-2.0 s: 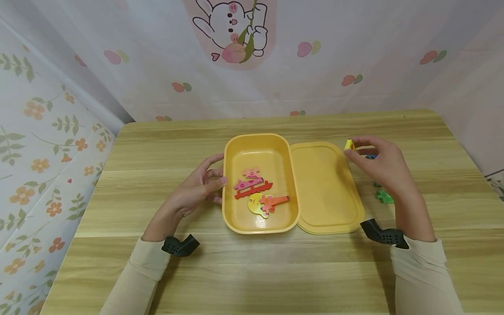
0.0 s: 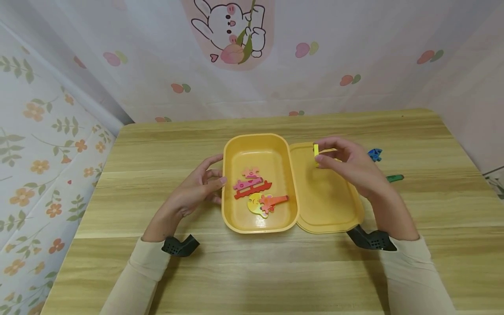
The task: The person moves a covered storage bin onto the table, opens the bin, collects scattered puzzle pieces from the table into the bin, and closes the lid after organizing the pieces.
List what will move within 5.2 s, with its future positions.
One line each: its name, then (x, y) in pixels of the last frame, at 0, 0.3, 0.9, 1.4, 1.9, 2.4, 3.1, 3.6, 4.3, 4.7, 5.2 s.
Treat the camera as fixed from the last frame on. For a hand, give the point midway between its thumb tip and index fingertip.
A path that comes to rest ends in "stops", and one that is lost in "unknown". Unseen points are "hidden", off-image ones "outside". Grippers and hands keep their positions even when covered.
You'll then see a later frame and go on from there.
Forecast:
yellow rectangular puzzle piece: (317, 151) (312, 152) (301, 157) (293, 161) (283, 169) (276, 178) (267, 193) (263, 186) stops
right hand: (319, 154) (315, 155) (303, 159) (295, 162) (285, 171) (277, 181) (275, 183) (279, 179) (311, 159) (337, 149) (347, 148)

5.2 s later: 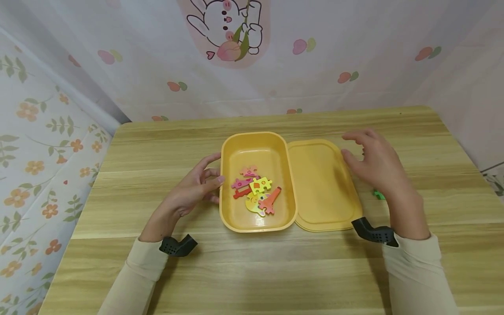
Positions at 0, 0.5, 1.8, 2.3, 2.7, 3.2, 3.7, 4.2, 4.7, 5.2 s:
right hand: (345, 146) (350, 146) (361, 153) (365, 154) (371, 158) (373, 159) (373, 156) (370, 158) (372, 161) (368, 158)

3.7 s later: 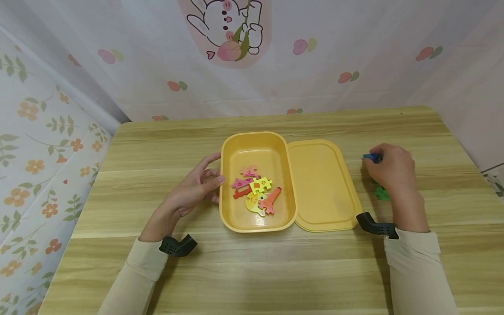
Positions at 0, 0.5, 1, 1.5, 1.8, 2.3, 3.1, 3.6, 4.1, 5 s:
blue puzzle piece: (373, 157) (371, 159) (371, 162) (369, 159) (368, 157) (366, 155) (359, 150) (351, 152) (345, 151) (324, 153)
right hand: (373, 156) (370, 158) (372, 161) (368, 159) (368, 158) (364, 153) (359, 148) (353, 145) (348, 143) (326, 147)

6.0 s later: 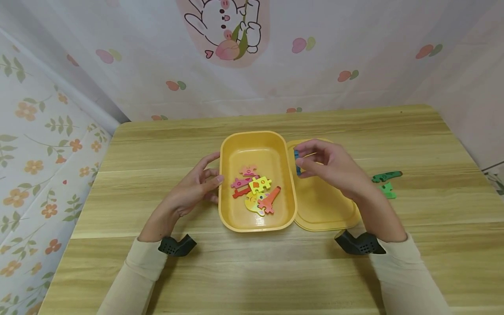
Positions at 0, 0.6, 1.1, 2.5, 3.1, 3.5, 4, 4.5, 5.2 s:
blue puzzle piece: (298, 162) (285, 165) (280, 172) (276, 190) stops
right hand: (299, 157) (287, 167) (280, 176) (289, 171) (321, 168) (351, 178) (373, 188) (384, 189) (382, 191)

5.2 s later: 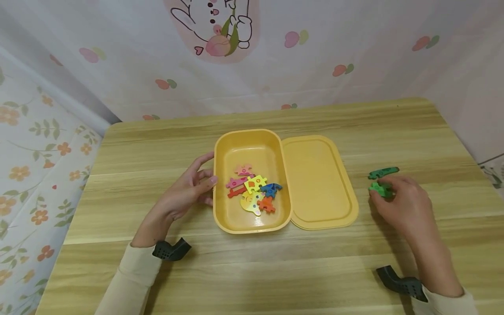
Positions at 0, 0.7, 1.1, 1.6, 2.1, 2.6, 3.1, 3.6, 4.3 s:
light green puzzle piece: (380, 189) (373, 182) (364, 174) (348, 164) (338, 164) (323, 165) (309, 164) (301, 163) (292, 160)
right hand: (379, 188) (371, 182) (361, 173) (347, 166) (337, 166) (323, 167) (311, 166) (302, 166) (293, 162)

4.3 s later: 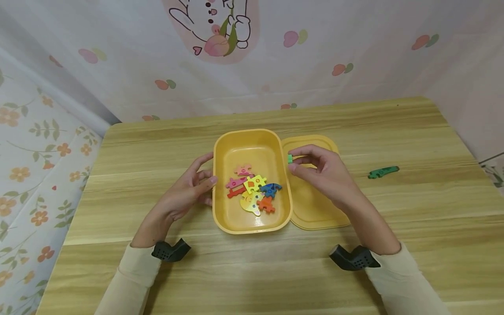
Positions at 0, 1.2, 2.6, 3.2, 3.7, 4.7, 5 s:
light green puzzle piece: (291, 159) (269, 178) (257, 182) stops
right hand: (293, 162) (268, 181) (271, 181) (296, 167) (319, 163) (353, 169) (361, 171)

